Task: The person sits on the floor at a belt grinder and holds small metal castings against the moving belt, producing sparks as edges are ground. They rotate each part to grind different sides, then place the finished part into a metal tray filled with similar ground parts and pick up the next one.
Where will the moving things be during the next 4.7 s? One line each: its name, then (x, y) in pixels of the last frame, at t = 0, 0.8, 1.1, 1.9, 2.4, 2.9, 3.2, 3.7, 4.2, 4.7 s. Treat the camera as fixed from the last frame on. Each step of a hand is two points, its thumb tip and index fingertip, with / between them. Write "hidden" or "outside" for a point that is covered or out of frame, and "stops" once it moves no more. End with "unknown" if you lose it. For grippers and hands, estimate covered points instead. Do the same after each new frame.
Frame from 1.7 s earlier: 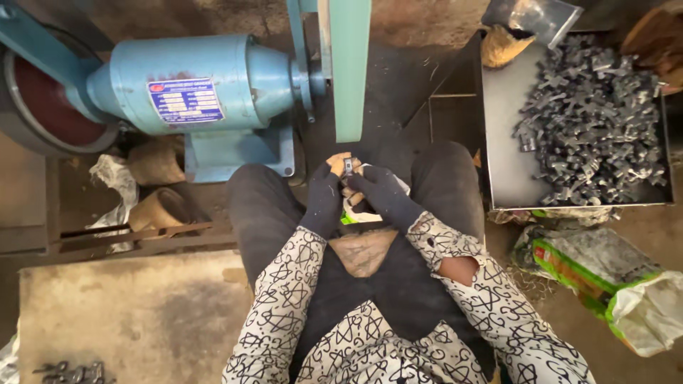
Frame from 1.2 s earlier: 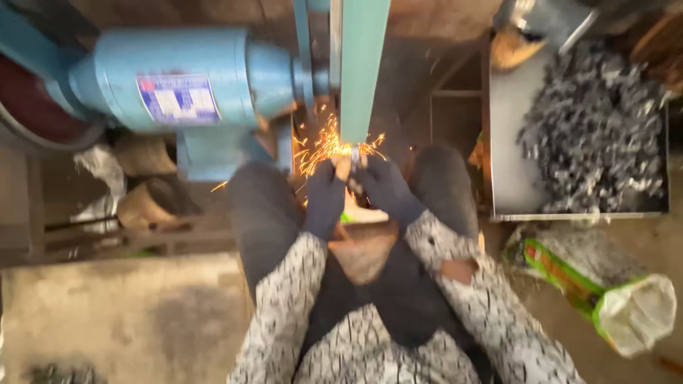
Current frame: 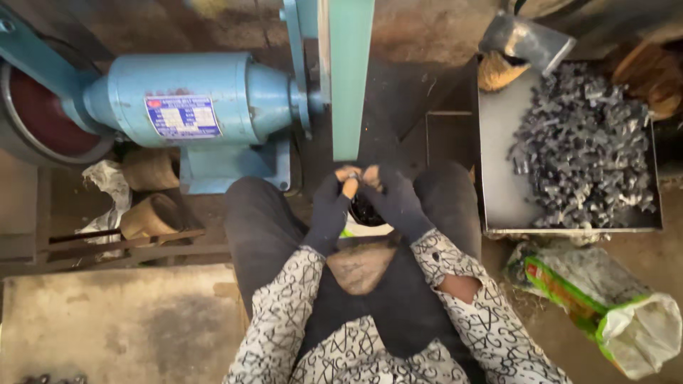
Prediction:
small metal casting: (355, 176) (369, 169) (360, 183) (356, 165) (365, 163) hidden hidden hidden hidden hidden
small metal casting: hidden hidden hidden hidden hidden hidden (376, 173) (345, 181) (353, 172) (360, 169)
left hand: (351, 180)/(354, 172) (358, 178)/(357, 175) (346, 179)/(354, 181) (347, 172)/(351, 169) (355, 176)/(358, 179) (384, 220)/(376, 215) (368, 189)/(362, 176) (335, 175)/(345, 173) (344, 176)/(348, 176) (351, 177)/(350, 183)
right hand: (363, 188)/(362, 179) (376, 178)/(371, 174) (371, 188)/(368, 172) (358, 169)/(359, 171) (370, 167)/(367, 164) (503, 151)/(520, 142) (398, 164)/(400, 160) (344, 192)/(342, 201) (351, 185)/(352, 190) (362, 180)/(358, 182)

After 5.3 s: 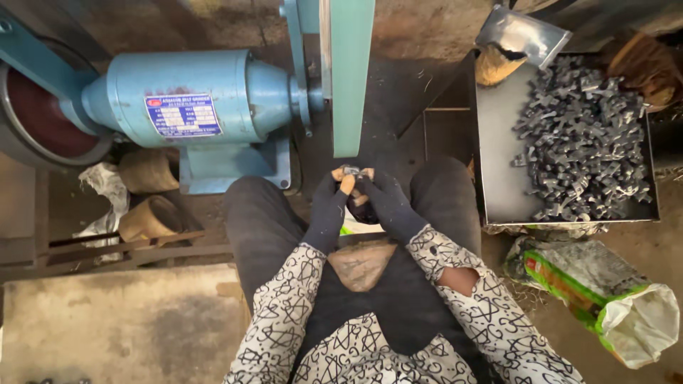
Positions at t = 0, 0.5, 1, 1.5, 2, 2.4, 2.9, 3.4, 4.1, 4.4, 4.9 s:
small metal casting: hidden hidden hidden hidden hidden hidden (347, 188) (351, 172) stops
left hand: (349, 178)/(352, 170) (351, 173)/(349, 169) (347, 178)/(346, 170) (349, 168)/(352, 170) (366, 201)/(363, 199) (384, 214)/(375, 212) (341, 179)/(348, 176) (341, 175)/(345, 169) (347, 178)/(351, 172) (349, 173)/(349, 181) (351, 179)/(354, 168)
right hand: (358, 177)/(351, 180) (369, 174)/(366, 173) (364, 188)/(366, 175) (364, 165)/(361, 171) (427, 163)/(441, 150) (502, 147)/(514, 142) (363, 181)/(364, 176) (348, 185)/(345, 190) (357, 184)/(354, 178) (361, 179)/(357, 175) (360, 184)/(356, 174)

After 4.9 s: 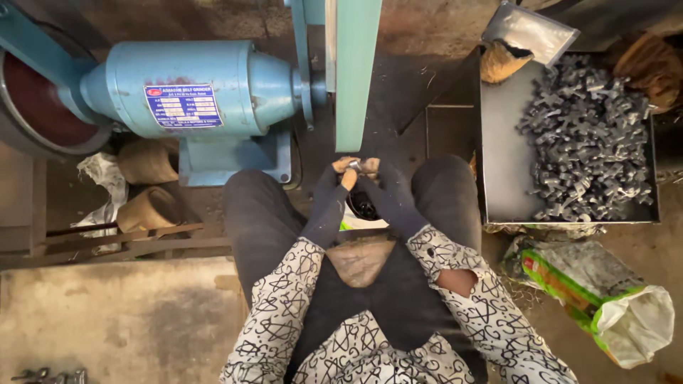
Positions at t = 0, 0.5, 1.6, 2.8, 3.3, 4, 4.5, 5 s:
small metal casting: (354, 165) (353, 168) (357, 169) (359, 156) (366, 153) hidden hidden hidden
left hand: (351, 174)/(355, 163) (344, 170)/(351, 164) (345, 169)/(351, 165) (350, 166)/(350, 164) (353, 167)/(355, 169) (370, 213)/(359, 201) (368, 212)/(357, 201) (376, 206)/(369, 199)
right hand: (361, 179)/(357, 169) (362, 177)/(358, 177) (365, 174)/(362, 164) (362, 163)/(364, 164) (368, 159)/(365, 157) (541, 67)/(562, 39) (506, 109)/(527, 90) (506, 97)/(514, 91)

